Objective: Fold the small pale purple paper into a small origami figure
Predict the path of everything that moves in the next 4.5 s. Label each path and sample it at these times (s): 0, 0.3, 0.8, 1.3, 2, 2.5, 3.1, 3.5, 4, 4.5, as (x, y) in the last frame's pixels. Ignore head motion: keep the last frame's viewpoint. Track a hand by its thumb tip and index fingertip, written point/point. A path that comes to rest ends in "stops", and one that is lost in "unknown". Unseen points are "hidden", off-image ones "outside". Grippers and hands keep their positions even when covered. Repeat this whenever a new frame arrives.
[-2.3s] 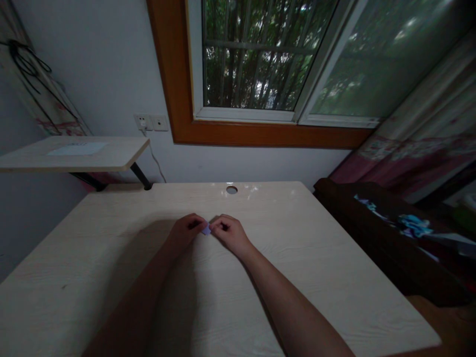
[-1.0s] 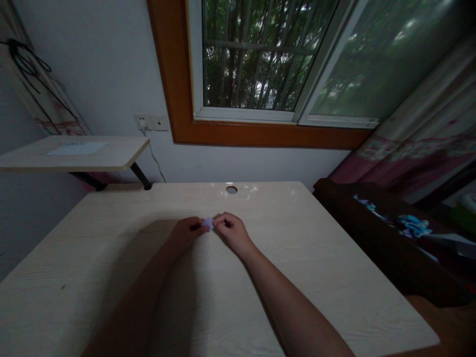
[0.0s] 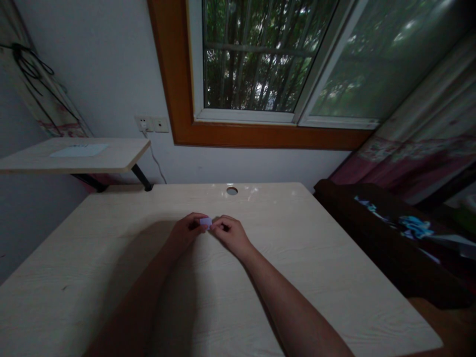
right hand: (212, 227)/(212, 230) (213, 227)/(212, 229) (215, 225)/(213, 228) (216, 224)/(214, 227) (215, 224)/(213, 225) (213, 227)/(215, 217) (213, 227)/(212, 224) stops

